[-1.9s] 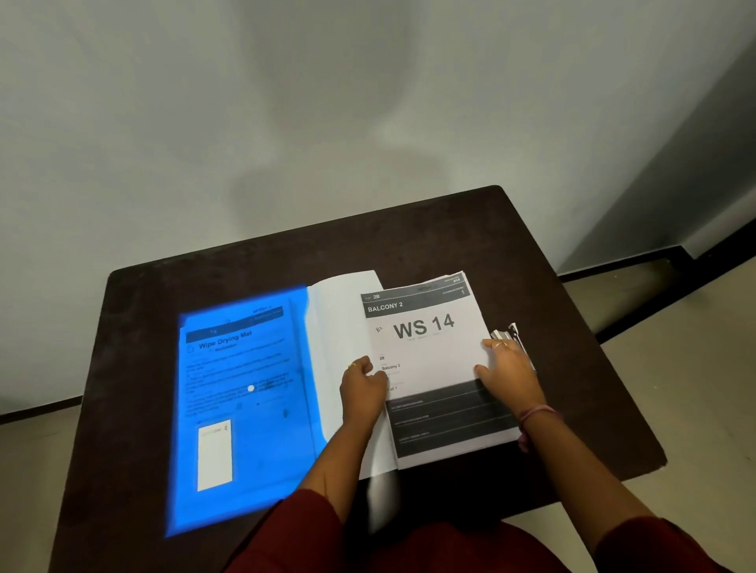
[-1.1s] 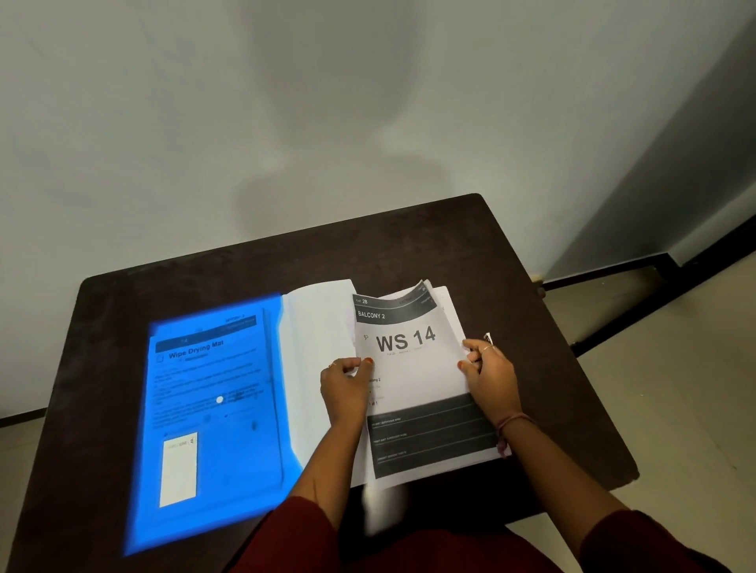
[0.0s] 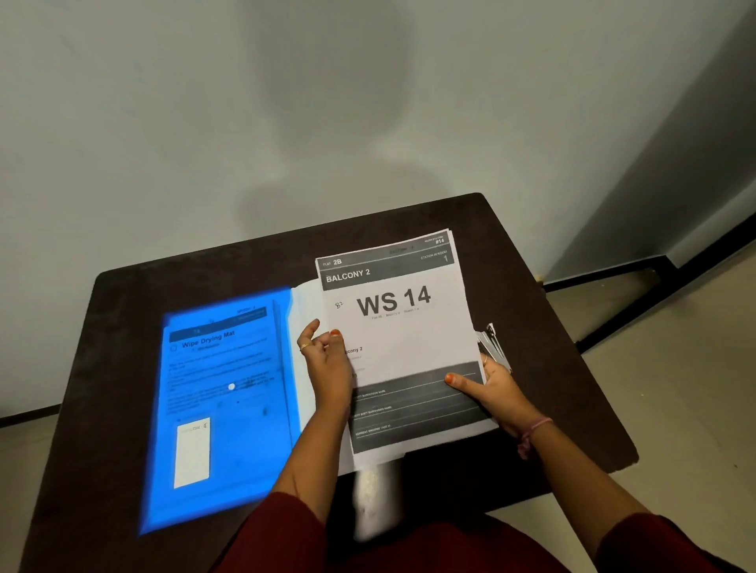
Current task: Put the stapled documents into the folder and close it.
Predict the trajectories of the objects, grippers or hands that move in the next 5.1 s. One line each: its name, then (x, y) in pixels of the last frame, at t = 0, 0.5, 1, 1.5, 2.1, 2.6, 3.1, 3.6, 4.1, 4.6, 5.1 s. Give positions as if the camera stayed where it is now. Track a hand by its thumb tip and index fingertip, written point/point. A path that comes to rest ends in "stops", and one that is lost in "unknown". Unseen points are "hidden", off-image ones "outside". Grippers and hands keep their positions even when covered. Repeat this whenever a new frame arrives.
printed WS 14 document: (402, 343) (406, 364) (386, 377) (346, 377) (322, 352) (263, 372) (237, 381) (233, 384) (223, 387) stops
blue plastic folder with white flap: (250, 402) (250, 402) (250, 402) (249, 399) (251, 395) (260, 391) (262, 391) stops
left hand: (333, 332)/(318, 321) (307, 406)/(248, 398) (277, 406)/(275, 375) (287, 418)/(273, 374) (284, 427)/(272, 373) (291, 421)/(272, 367) (288, 422)/(271, 367) (292, 422)/(271, 366) (290, 429)/(273, 367) (326, 422)/(307, 377) (369, 409)/(360, 386)
right hand: (447, 376)/(451, 357) (452, 390)/(464, 364) (447, 389)/(442, 366) (403, 368)/(397, 342) (361, 371)/(371, 337) (310, 391)/(323, 356) (295, 385)/(293, 361) (293, 387)/(287, 368) (283, 383)/(280, 371) (348, 394)/(342, 383) (457, 371)/(471, 355)

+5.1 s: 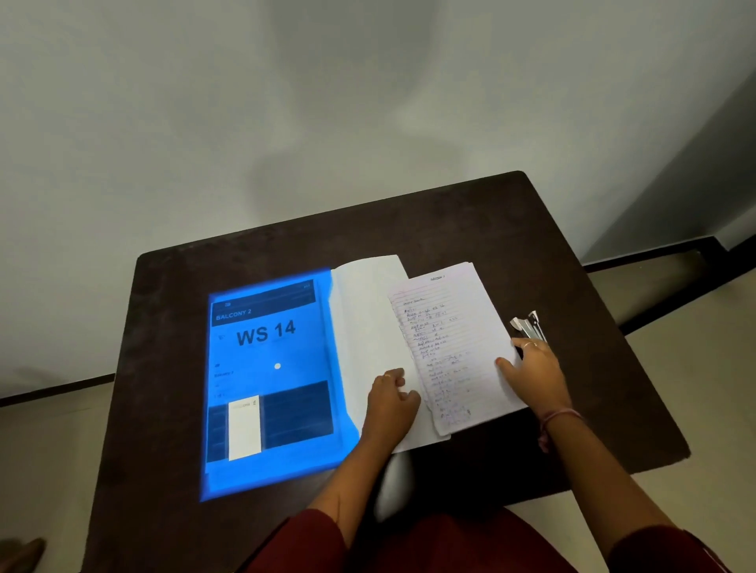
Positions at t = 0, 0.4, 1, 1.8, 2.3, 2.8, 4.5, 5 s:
handwritten notes document: (458, 347) (461, 345) (469, 345) (453, 341) (434, 341) (434, 344) (288, 364) (261, 365)
left hand: (411, 394)/(400, 372) (431, 380)/(424, 369) (431, 339)/(401, 325) (416, 342)/(415, 332) (370, 337)/(339, 325) (336, 392)/(311, 355) (338, 399)/(322, 347) (337, 404)/(313, 344)
right hand: (499, 359)/(513, 343) (505, 348)/(512, 341) (516, 352)/(513, 344) (493, 340)/(501, 315) (465, 357)/(467, 338) (475, 363)/(477, 341) (337, 360)/(339, 335) (318, 366)/(323, 356)

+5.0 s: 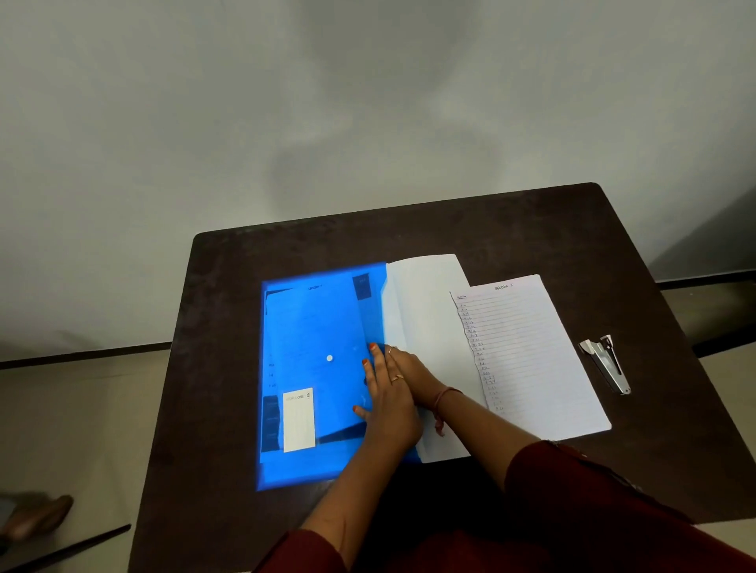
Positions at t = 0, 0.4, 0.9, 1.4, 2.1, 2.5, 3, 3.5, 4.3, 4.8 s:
lined document with numbered margin: (529, 358) (529, 358) (529, 358) (520, 361) (516, 370) (513, 375) (519, 375) (491, 388) (452, 377) (404, 345)

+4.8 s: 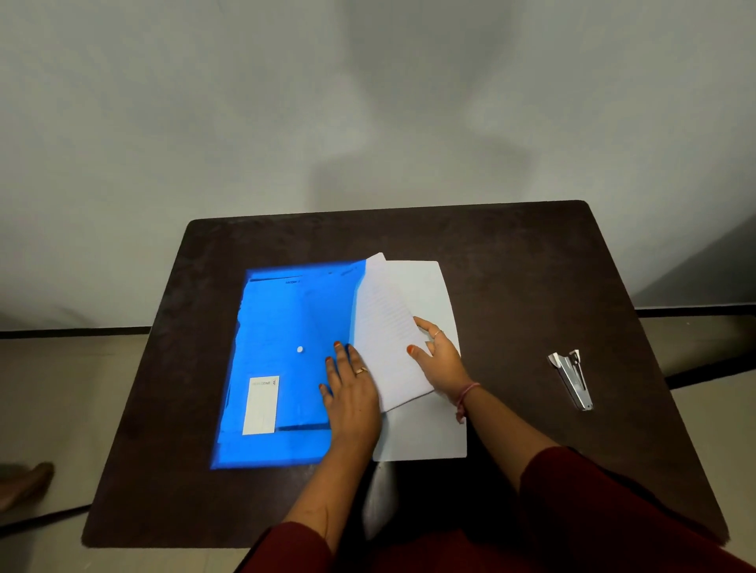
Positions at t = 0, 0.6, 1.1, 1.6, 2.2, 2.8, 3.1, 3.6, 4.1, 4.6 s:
lined document with numbered margin: (373, 343) (324, 349) (292, 351) (284, 352) (280, 356) (281, 354) (279, 357) (299, 359) (340, 355) hidden
blue plastic folder with white flap: (339, 359) (342, 359) (344, 357) (342, 355) (344, 361) (343, 364) (341, 362) (346, 363) (368, 370) (362, 363)
left hand: (356, 385)/(343, 343) (367, 383)/(344, 344) (360, 416)/(351, 367) (347, 380)/(336, 335) (320, 385)/(319, 367) (255, 381)/(225, 376) (246, 376)/(226, 378) (272, 382)/(262, 395) (307, 381)/(285, 362) (357, 412)/(346, 349)
right hand: (408, 345)/(413, 322) (364, 359)/(374, 334) (344, 358)/(341, 352) (344, 365)/(343, 365) (427, 378)/(437, 350) (447, 355)/(471, 348) (428, 341)/(430, 344) (414, 322)/(419, 314) (404, 346)/(408, 338) (378, 350)/(378, 348)

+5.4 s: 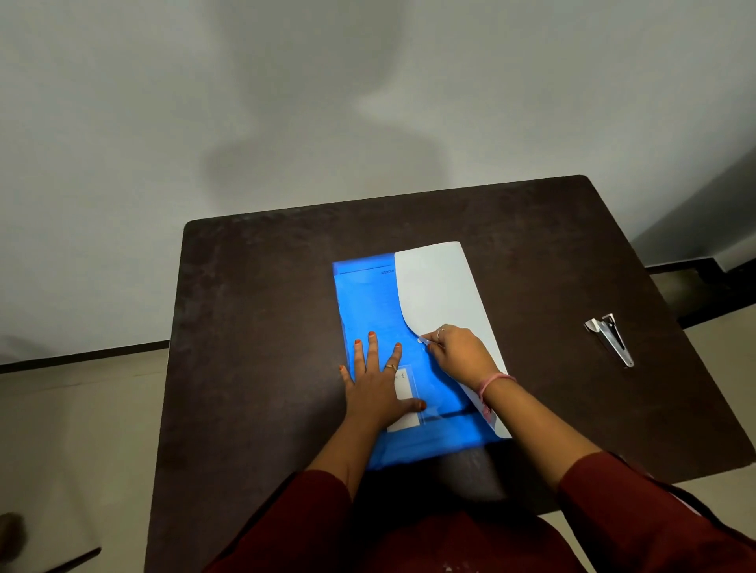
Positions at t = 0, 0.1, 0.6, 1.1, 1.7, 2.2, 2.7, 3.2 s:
blue plastic folder with white flap: (417, 351) (416, 351) (419, 351) (416, 351) (421, 352) (422, 349) (427, 339) (427, 339)
silver stapler: (612, 340) (612, 340) (612, 340) (612, 340) (612, 340) (612, 340) (610, 339) (536, 320)
right hand: (428, 341)/(422, 339) (427, 342)/(421, 340) (420, 359)/(419, 340) (424, 361)/(420, 338) (422, 393)/(421, 346) (534, 382)/(520, 365) (621, 359)/(628, 343) (546, 335)/(543, 328)

